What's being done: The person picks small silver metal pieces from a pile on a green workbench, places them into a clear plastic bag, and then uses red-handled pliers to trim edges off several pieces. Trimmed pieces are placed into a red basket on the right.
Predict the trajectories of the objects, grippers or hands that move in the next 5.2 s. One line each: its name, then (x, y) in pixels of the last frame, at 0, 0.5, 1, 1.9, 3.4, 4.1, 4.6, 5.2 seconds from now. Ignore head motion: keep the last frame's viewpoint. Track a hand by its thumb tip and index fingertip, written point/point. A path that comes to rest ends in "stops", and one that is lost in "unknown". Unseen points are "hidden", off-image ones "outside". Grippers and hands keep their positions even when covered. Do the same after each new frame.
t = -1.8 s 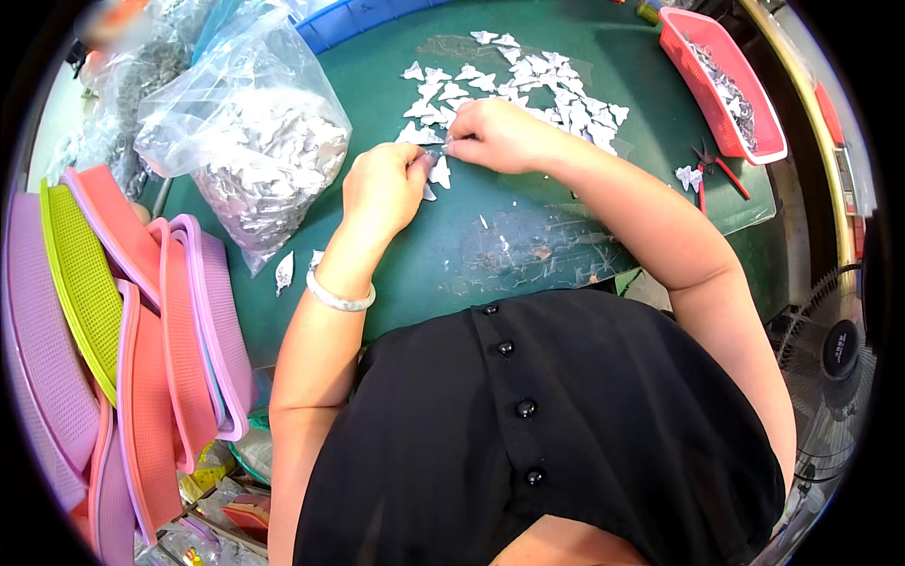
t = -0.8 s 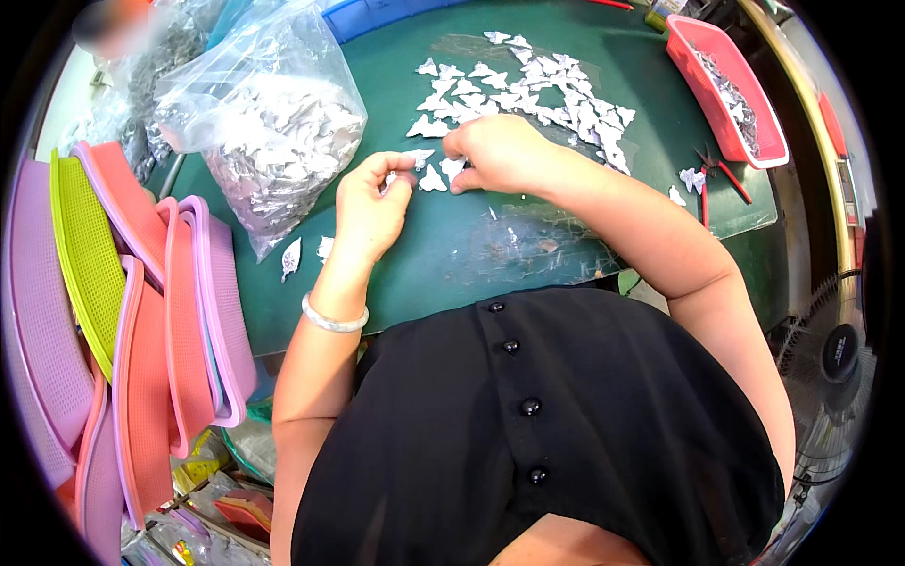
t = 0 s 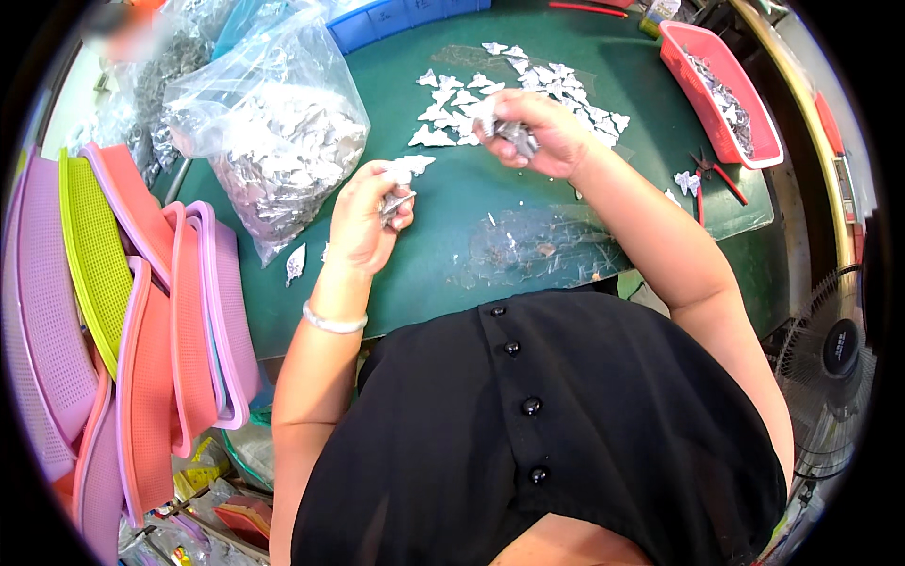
handful of silver metal pieces: (394, 198) hidden hidden (414, 191) (140, 100) hidden hidden hidden
handful of silver metal pieces: (511, 133) (464, 119) (475, 131) (502, 161) hidden hidden hidden hidden
left hand: (394, 180)/(400, 183) (416, 169)/(402, 154) (425, 187)/(401, 180) (405, 155)/(411, 164) (111, 79)/(129, 61) (194, 53)/(196, 47) (566, 190)/(562, 165) (567, 199)/(556, 185)
right hand: (498, 109)/(483, 123) (456, 136)/(454, 122) (452, 141)/(455, 136) (469, 140)/(469, 144) (292, 60)/(256, 47) (553, 37)/(534, 26) (596, 153)/(595, 134) (588, 151)/(590, 139)

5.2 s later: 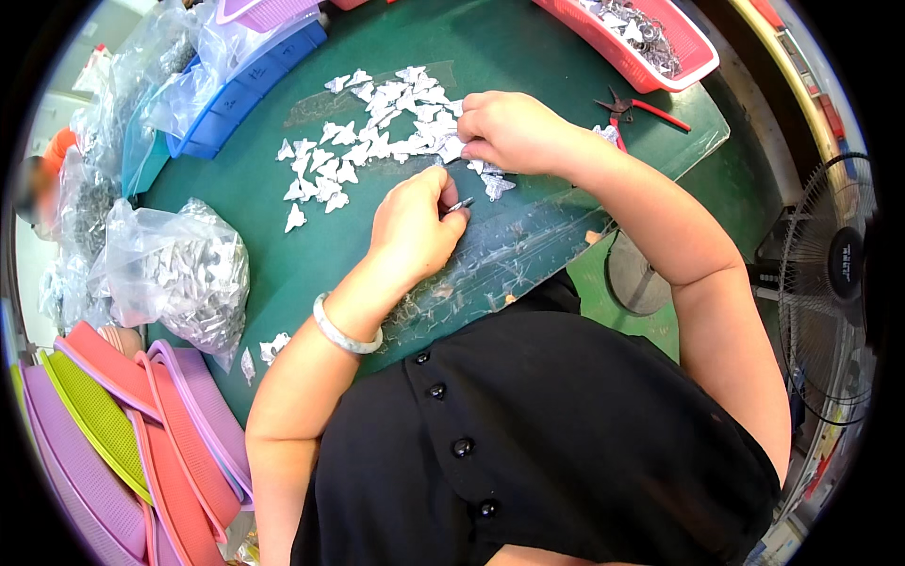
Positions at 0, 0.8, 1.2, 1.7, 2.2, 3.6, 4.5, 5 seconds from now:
handful of silver metal pieces: (460, 205) (422, 161) (428, 154) (434, 146) (440, 139) (420, 165) (492, 198) (408, 155)
handful of silver metal pieces: hidden hidden hidden hidden (512, 100) hidden (547, 101) hidden
left hand: (460, 217)/(441, 209) (423, 154)/(426, 151) (436, 149)/(422, 131) (429, 131)/(422, 128) (458, 157)/(445, 135) (436, 139)/(445, 135) (495, 205)/(474, 192) (411, 136)/(423, 123)
right hand: (470, 151)/(470, 135) (498, 105)/(489, 106) (503, 134)/(497, 118) (483, 172)/(481, 140) (518, 101)/(517, 90) (501, 128)/(496, 119) (531, 77)/(531, 78) (482, 145)/(499, 122)

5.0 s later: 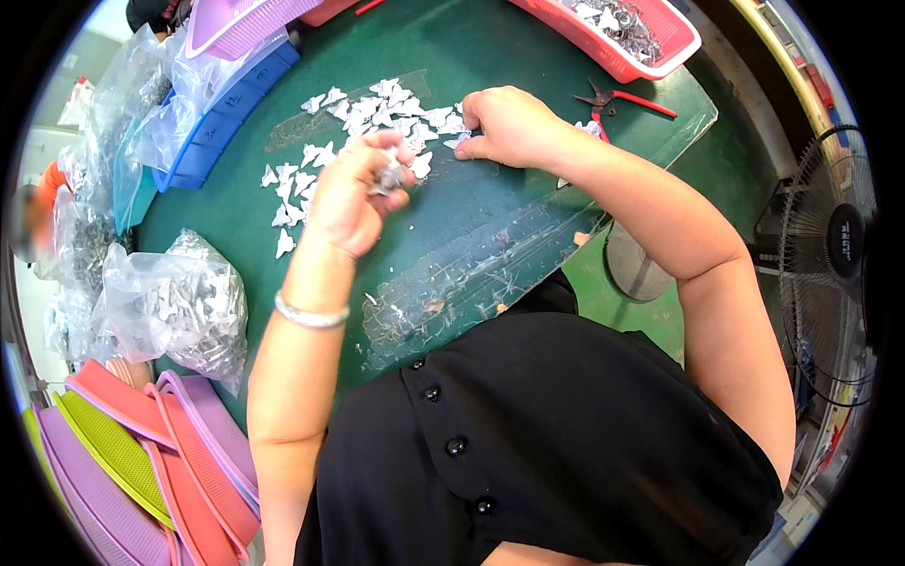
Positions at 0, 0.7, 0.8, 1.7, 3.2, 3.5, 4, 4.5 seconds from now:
handful of silver metal pieces: (387, 173) (387, 145) (381, 147) (417, 168) hidden hidden (363, 156) (403, 160)
handful of silver metal pieces: hidden hidden hidden (528, 98) (489, 95) (481, 96) (469, 98) (457, 123)
left hand: (388, 154)/(399, 138) (413, 160)/(392, 144) (409, 158)/(392, 148) (426, 185)/(411, 166) (424, 141)/(409, 126) (412, 136)/(399, 134) (374, 126)/(379, 118) (408, 166)/(399, 162)
right hand: (462, 153)/(477, 127) (464, 154)/(471, 124) (466, 155)/(472, 125) (507, 66)/(490, 81) (471, 87)/(467, 83) (441, 126)/(444, 105) (448, 96)/(443, 85) (462, 141)/(463, 122)

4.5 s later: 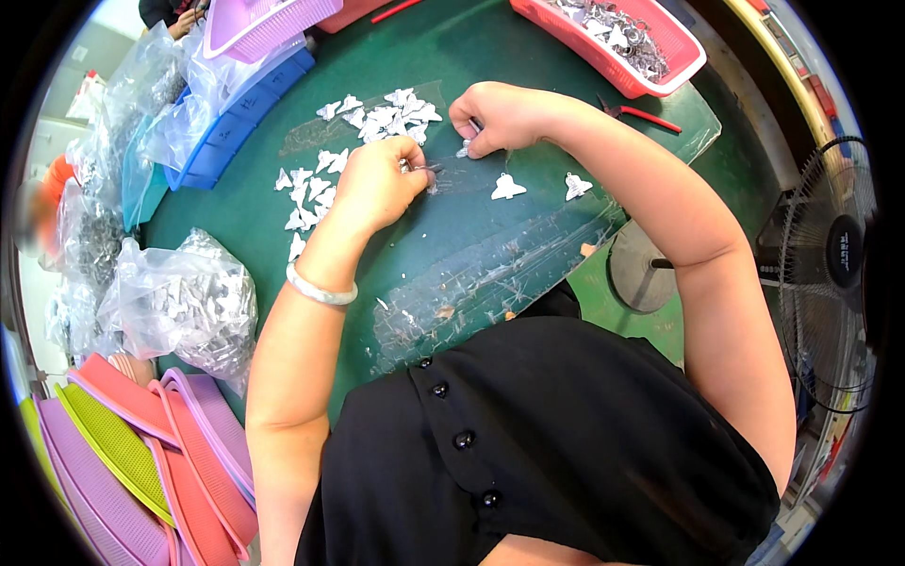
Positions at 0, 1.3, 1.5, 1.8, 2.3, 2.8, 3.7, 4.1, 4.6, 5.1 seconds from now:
clear plastic bag of silver pieces: (187, 301) (187, 301) (187, 301) (187, 301) (194, 292) (178, 330) (182, 306) stops
handful of silver metal pieces: (417, 168) (360, 268) (300, 315) (85, 297) hidden hidden hidden hidden hidden hidden
handful of silver metal pieces: (471, 134) (520, 182) (519, 183) (462, 145) hidden hidden hidden hidden hidden hidden
left hand: (423, 175)/(414, 171) (346, 238)/(360, 232) (274, 280)/(284, 268) (77, 283)/(76, 269) (142, 294)/(153, 290) (133, 396)/(131, 391) (321, 237)/(313, 212) (360, 217)/(354, 193) (376, 207)/(370, 193) (312, 206)/(317, 195)
right hand: (475, 153)/(477, 134) (528, 196)/(515, 174) (525, 200)/(519, 180) (463, 185)/(467, 169) (106, 281)/(99, 268) (103, 307)/(96, 294) (407, 180)/(371, 178) (420, 194)/(403, 178) (407, 185)/(417, 173) (391, 197)/(409, 181)

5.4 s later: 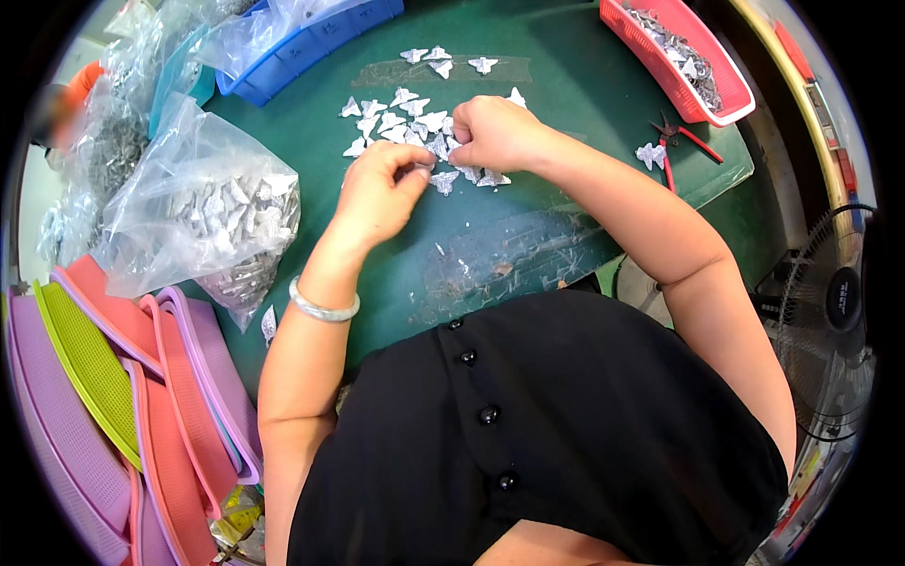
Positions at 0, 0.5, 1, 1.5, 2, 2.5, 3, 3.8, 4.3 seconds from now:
handful of silver metal pieces: (392, 153) (386, 165) (381, 175) (377, 177) (373, 179) (418, 159) (409, 146) (472, 133) hidden
handful of silver metal pieces: hidden hidden (489, 128) (496, 170) (515, 138) (502, 153) (567, 143) (545, 108) (527, 86)
left hand: (423, 173)/(426, 160) (425, 180)/(418, 174) (404, 176)/(400, 162) (401, 167)/(397, 169) (378, 149)/(388, 139) (427, 169)/(410, 157) (420, 123)/(422, 113) (475, 146)/(462, 123) (470, 153)/(456, 135)
right hand: (456, 158)/(473, 143) (474, 148)/(480, 138) (481, 149)/(483, 135) (503, 185)/(486, 160) (516, 133)/(521, 128) (500, 166)/(504, 145) (547, 125)/(546, 119) (536, 127)/(530, 103) (520, 104)/(521, 94)

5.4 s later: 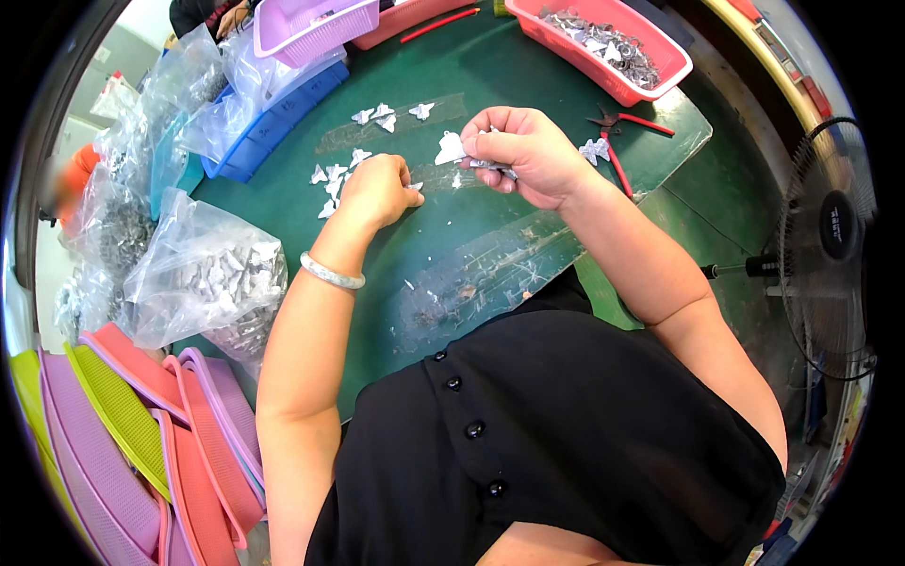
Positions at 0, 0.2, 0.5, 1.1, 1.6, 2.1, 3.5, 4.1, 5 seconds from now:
handful of silver metal pieces: hidden hidden (395, 215) (310, 317) (152, 373) hidden hidden hidden hidden
handful of silver metal pieces: (488, 163) (493, 167) (477, 164) (267, 165) hidden hidden hidden hidden hidden
silver butterfly-shaped metal piece: hidden hidden hidden hidden hidden hidden (390, 125) (390, 125) (359, 148)
left hand: (415, 201)/(399, 190) (413, 202)/(395, 195) (404, 190)/(399, 200) (286, 288)/(300, 287) (126, 361)/(131, 350) (152, 242)/(165, 241) (347, 243)/(343, 236) (381, 135)/(367, 123) (333, 124)/(363, 129)
right hand: (469, 142)/(469, 143) (471, 153)/(471, 149) (459, 170)/(458, 161) (241, 172)/(238, 159) (148, 277)/(145, 257) (366, 84)/(354, 71) (375, 119)/(369, 110) (403, 114)/(390, 101) (374, 123)/(371, 113)

